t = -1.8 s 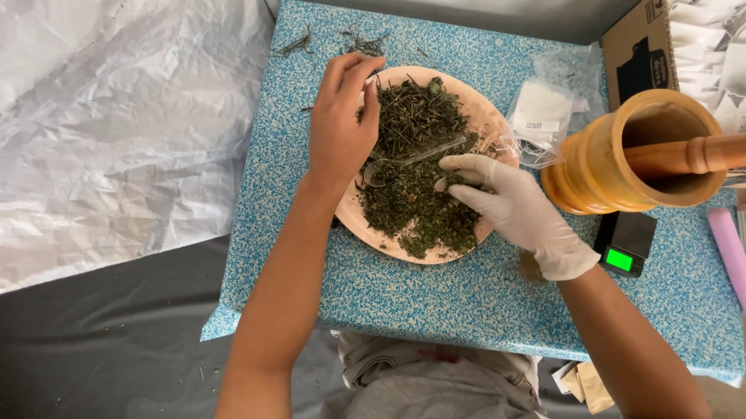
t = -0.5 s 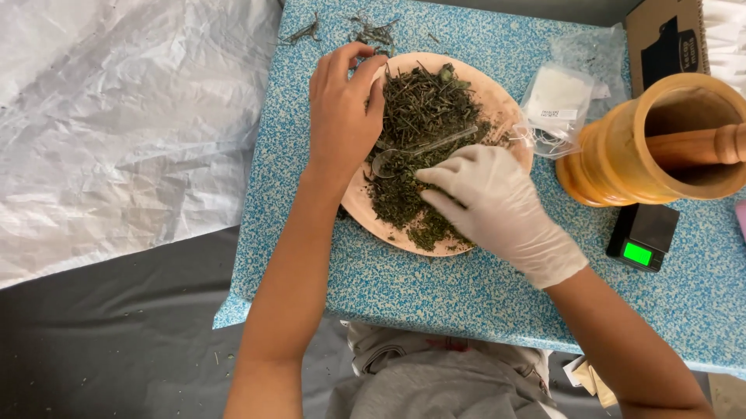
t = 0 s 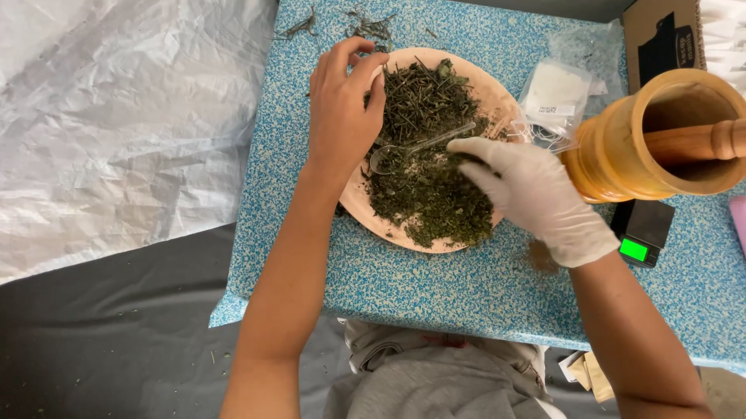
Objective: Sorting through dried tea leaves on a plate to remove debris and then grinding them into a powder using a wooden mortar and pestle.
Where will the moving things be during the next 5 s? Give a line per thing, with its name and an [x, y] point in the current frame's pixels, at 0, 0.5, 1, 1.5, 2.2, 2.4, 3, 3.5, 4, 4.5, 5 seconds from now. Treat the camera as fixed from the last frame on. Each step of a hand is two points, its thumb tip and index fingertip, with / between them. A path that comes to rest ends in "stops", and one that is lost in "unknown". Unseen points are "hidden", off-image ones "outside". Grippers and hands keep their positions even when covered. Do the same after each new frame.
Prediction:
right hand: [461, 169]/[451, 144] [451, 226]/[464, 171] [466, 209]/[471, 197] [477, 183]/[473, 175] [462, 177]/[451, 165] [463, 183]/[456, 181] [464, 168]/[459, 154] [465, 177]/[453, 162] [442, 192]/[439, 181] [443, 216]/[455, 156] [487, 167]/[457, 156]

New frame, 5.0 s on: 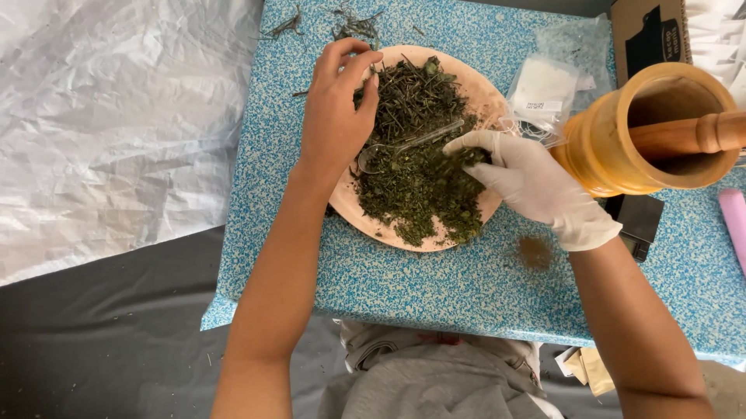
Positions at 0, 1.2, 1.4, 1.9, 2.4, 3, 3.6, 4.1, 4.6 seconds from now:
right hand: [475, 165]/[445, 155] [466, 176]/[461, 165] [477, 165]/[462, 155] [479, 164]/[464, 155] [473, 156]/[467, 147] [454, 172]/[453, 173] [435, 150]/[433, 126] [452, 164]/[445, 139] [455, 258]/[455, 252]

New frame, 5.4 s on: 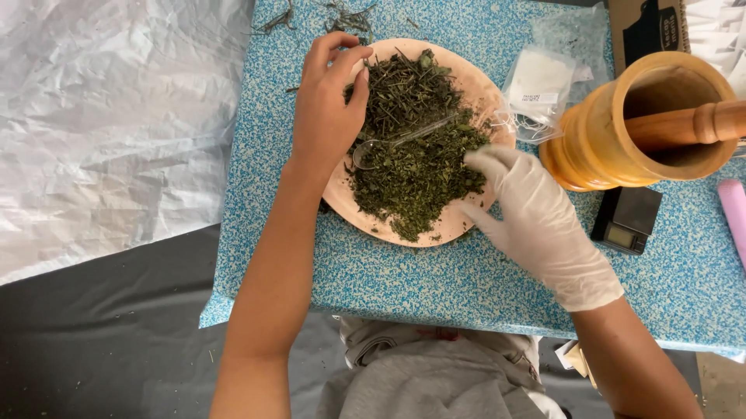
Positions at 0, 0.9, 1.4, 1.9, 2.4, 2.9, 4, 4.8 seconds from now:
wooden pestle: [695, 125] [695, 125] [695, 125] [695, 125] [695, 125] [695, 125] [695, 125] [737, 166]
wooden mortar: [632, 126] [632, 126] [632, 126] [632, 126] [632, 126] [632, 126] [632, 126] [656, 179]
handful of dried tea leaves: hidden [454, 171] [467, 156] [592, 108] [665, 117] hidden outside outside
left hand: [365, 71]/[370, 52] [366, 71]/[371, 53] [367, 69]/[373, 52] [369, 70]/[376, 51] [370, 69]/[378, 53] [369, 69]/[376, 50] [581, 127]/[595, 96] [669, 234]/[667, 120]
right hand: [455, 207]/[468, 158] [437, 184]/[431, 149] [449, 156]/[452, 131] [598, 121]/[597, 88] [665, 129]/[669, 73] [575, 114]/[580, 99] [725, 109]/[735, 55] outside

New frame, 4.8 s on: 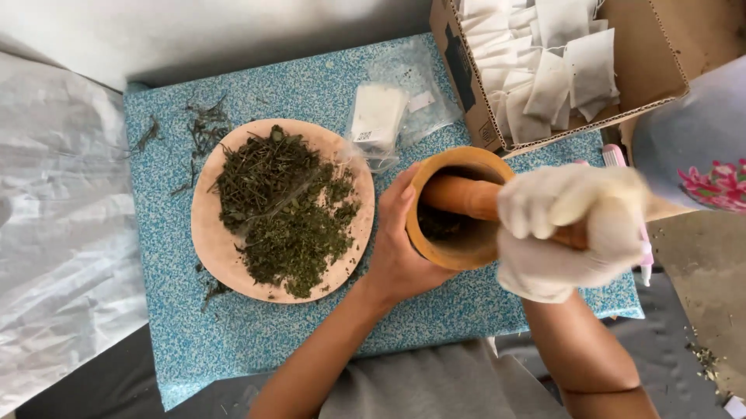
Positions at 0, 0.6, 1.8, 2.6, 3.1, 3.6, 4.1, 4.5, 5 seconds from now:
wooden pestle: [490, 201] [455, 188] [429, 164] [484, 190] [421, 196] [463, 214] [446, 158] [461, 160] [480, 164]
wooden mortar: [457, 212] [434, 198] [443, 203] [441, 196] [436, 217] [446, 197] [443, 202] [446, 183] [443, 188]
left hand: [480, 256]/[408, 188] [467, 238]/[383, 174] [460, 247]/[388, 161] [462, 242]/[387, 162] [484, 239]/[418, 148] [458, 242]/[390, 165] [465, 242]/[407, 156] [423, 229]/[398, 172] [462, 249]/[378, 160]
right hand: [654, 253]/[558, 231] [484, 212]/[508, 196] [384, 80]/[398, 106] [573, 148]/[552, 193] [342, 125]/[343, 163] [489, 269]/[482, 272] [431, 49]/[429, 97] [328, 219]/[374, 237] [545, 103]/[539, 124]

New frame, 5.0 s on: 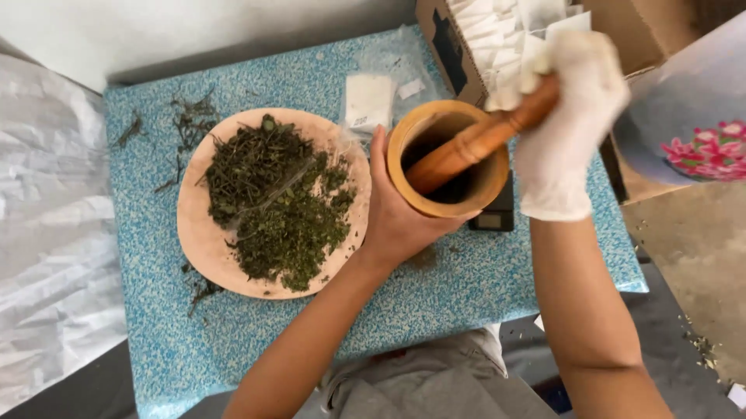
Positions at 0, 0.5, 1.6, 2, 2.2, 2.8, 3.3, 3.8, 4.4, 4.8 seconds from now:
wooden pestle: [478, 140] hidden [421, 184] [446, 196] [460, 181] [416, 138] [461, 185] [463, 132] [387, 219] [469, 169]
wooden mortar: [444, 163] [453, 152] [424, 194] [442, 174] [439, 165] [435, 172] [445, 168] [438, 169] [445, 159] [441, 166]
left hand: [471, 218]/[379, 131] [377, 186]/[387, 172] [467, 221]/[408, 138] [466, 225]/[391, 140] [466, 219]/[388, 133] [465, 219]/[385, 133] [465, 223]/[391, 134] [463, 220]/[385, 133] [451, 208]/[404, 149] [465, 223]/[386, 131]
right hand: [550, 41]/[545, 65] [320, 191]/[356, 208] [306, 106]/[331, 125] [479, 250]/[467, 253] [548, 181]/[529, 221] [351, 41]/[372, 76] [548, 230]/[526, 241] [492, 21]/[512, 51] [347, 196]/[394, 226] [585, 163]/[541, 196]

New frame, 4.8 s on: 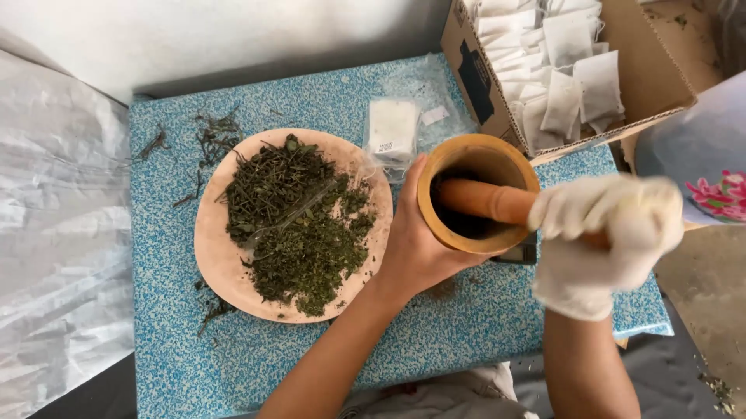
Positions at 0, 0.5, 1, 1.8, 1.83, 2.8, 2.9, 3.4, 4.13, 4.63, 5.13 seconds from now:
wooden pestle: [506, 204] [475, 163] [481, 215] [469, 164] [465, 162] [513, 187] [506, 172] [450, 190] [511, 213] [518, 187] [463, 165]
wooden mortar: [473, 197] [475, 203] [473, 198] [472, 203] [470, 201] [471, 197] [470, 196] [463, 214] [471, 197] [468, 195] [472, 207]
left hand: [495, 256]/[419, 158] [496, 256]/[423, 159] [477, 244]/[416, 166] [494, 257]/[420, 160] [494, 257]/[420, 159] [494, 251]/[417, 159] [494, 252]/[415, 161] [498, 256]/[425, 162] [495, 251]/[419, 160] [493, 250]/[419, 159] [499, 248]/[435, 151]
right hand: [635, 208]/[584, 237] [447, 43]/[454, 86] [484, 273]/[486, 282] [461, 50]/[458, 77] [442, 60]/[438, 84] [620, 121]/[636, 168] [588, 82]/[619, 120] [377, 97]/[383, 147] [628, 213]/[609, 240] [645, 129]/[624, 187] [399, 83]/[426, 112]

